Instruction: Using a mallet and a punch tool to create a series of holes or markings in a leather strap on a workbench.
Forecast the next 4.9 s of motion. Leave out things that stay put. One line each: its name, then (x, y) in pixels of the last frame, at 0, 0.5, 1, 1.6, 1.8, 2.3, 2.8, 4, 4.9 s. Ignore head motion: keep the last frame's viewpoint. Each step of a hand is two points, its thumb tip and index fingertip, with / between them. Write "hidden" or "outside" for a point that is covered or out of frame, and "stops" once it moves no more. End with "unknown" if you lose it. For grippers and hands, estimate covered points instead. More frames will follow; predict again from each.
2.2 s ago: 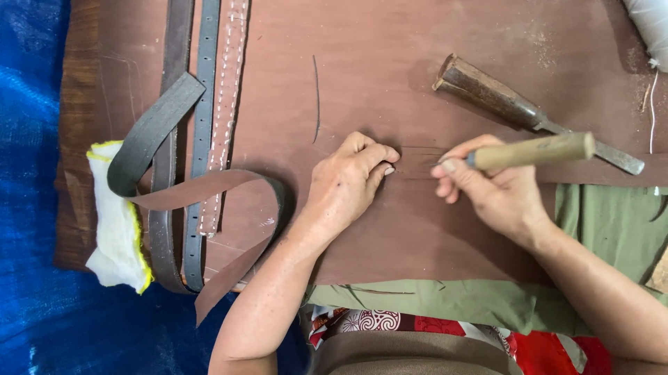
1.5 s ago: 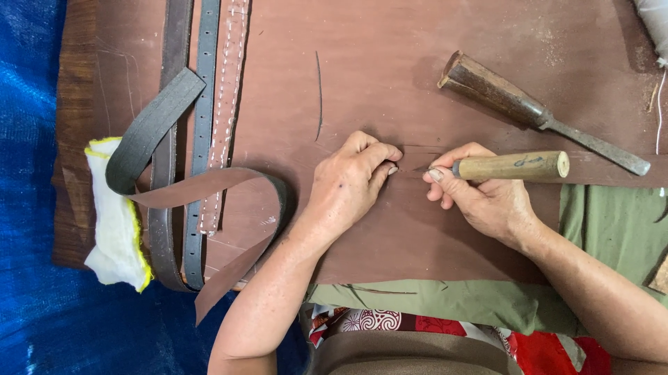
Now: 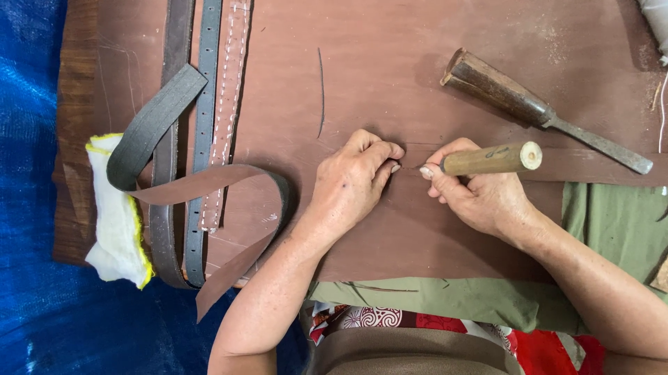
awl punch with light wooden handle: (482, 161) (460, 176) (434, 170) (440, 168) (433, 169) (440, 172) (447, 175) (536, 118) (499, 157)
large chisel with brown wooden handle: (536, 110) (536, 110) (539, 117) (588, 167) (578, 174) (532, 208) (573, 118) (561, 120) (561, 120)
left hand: (391, 167)/(398, 156) (461, 198)/(461, 147) (444, 188)/(445, 164) (446, 189)/(444, 173) (442, 189)/(440, 168) (446, 191)/(445, 182) (449, 192)/(454, 167) (389, 168)/(399, 153) (388, 167)/(397, 152)
right hand: (428, 168)/(431, 171) (432, 183)/(429, 178) (484, 144)/(502, 96) (540, 187)/(590, 122) (536, 193)/(567, 132) (496, 217)/(512, 160) (531, 122)/(552, 73) (462, 129)/(457, 151) (435, 162)/(438, 169)

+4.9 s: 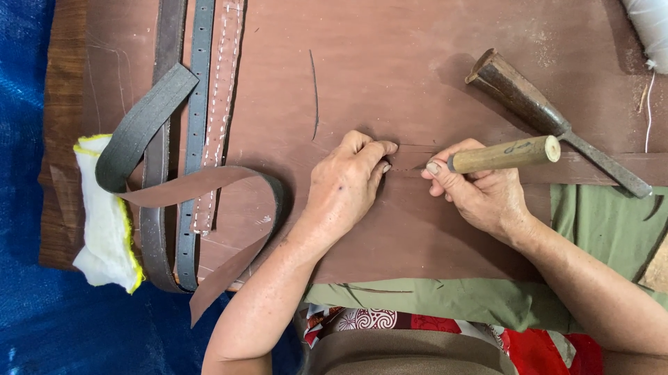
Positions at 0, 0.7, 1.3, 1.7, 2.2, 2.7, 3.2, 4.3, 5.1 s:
awl punch with light wooden handle: (491, 157) (485, 160) (468, 162) (452, 159) (447, 162) (440, 161) (446, 168) (526, 132) (493, 158)
large chisel with brown wooden handle: (550, 120) (550, 120) (550, 120) (551, 115) (634, 162) (571, 145) (539, 132) stops
left hand: (382, 168)/(390, 152) (382, 167)/(391, 152) (471, 191)/(473, 140) (456, 181)/(456, 150) (451, 186)/(449, 162) (447, 184)/(446, 155) (447, 186)/(449, 156) (387, 160)/(398, 148) (389, 166)/(398, 152)
right hand: (428, 162)/(431, 169) (429, 162)/(433, 168) (434, 171)/(441, 174) (516, 124)/(551, 82) (591, 177)/(615, 128) (518, 163)/(547, 88) (443, 166)/(440, 136) (457, 148)/(459, 156) (436, 162)/(439, 164)

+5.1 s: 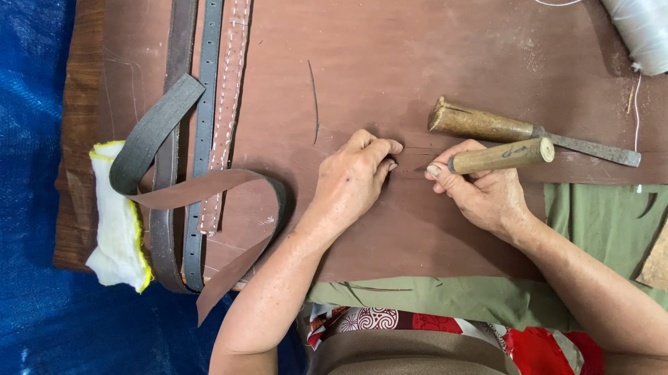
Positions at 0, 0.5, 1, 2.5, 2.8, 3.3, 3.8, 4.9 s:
awl punch with light wooden handle: (487, 158) (486, 161) (470, 168) (433, 162) (437, 165) (432, 164) (460, 174) (498, 164)
large chisel with brown wooden handle: (525, 132) (525, 132) (525, 132) (599, 173) (568, 169) (532, 119) stops
left hand: (388, 168)/(396, 155) (389, 168)/(397, 154) (402, 160)/(412, 150) (437, 180)/(436, 163) (442, 182)/(443, 165) (442, 185)/(441, 161) (437, 186)/(439, 156) (397, 168)/(406, 156)
right hand: (432, 163)/(436, 165) (429, 166)/(433, 167) (425, 176)/(430, 174) (489, 194)/(499, 134) (539, 188)/(565, 103) (495, 123)/(510, 85) (423, 176)/(427, 180) (439, 167)/(440, 170)

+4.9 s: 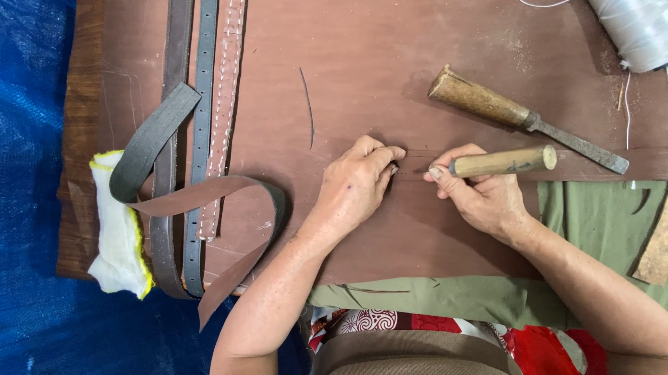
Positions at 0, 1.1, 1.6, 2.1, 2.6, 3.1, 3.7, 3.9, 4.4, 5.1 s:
awl punch with light wooden handle: (491, 164) (482, 168) (452, 165) (429, 173) (417, 155) (412, 159) (407, 163) (406, 164) (406, 174) (636, 74)
large chisel with brown wooden handle: (521, 118) (521, 118) (521, 118) (521, 118) (522, 115) (531, 179) (546, 109) (560, 133) stops
left hand: (391, 170)/(400, 158) (391, 169)/(400, 159) (434, 182)/(435, 139) (456, 192)/(451, 158) (443, 177)/(433, 146) (440, 181)/(425, 179) (428, 175)/(421, 166) (432, 179)/(418, 166) (403, 182)/(404, 161) (412, 178)/(412, 161)
right hand: (432, 168)/(434, 171) (428, 171)/(430, 174) (426, 178)/(420, 168) (429, 182)/(429, 173) (484, 127)/(499, 88) (490, 208)/(484, 137) (513, 112)/(562, 57) (505, 131)/(533, 92) (427, 202)/(436, 177) (615, 88)/(649, 76)

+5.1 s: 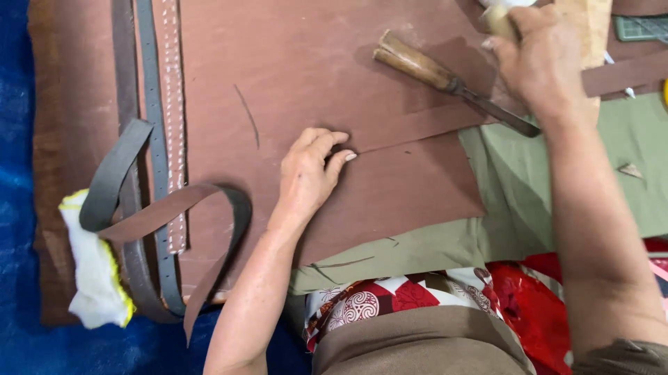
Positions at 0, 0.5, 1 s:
right hand: (490, 40)/(509, 23) (414, 260)/(410, 262) outside

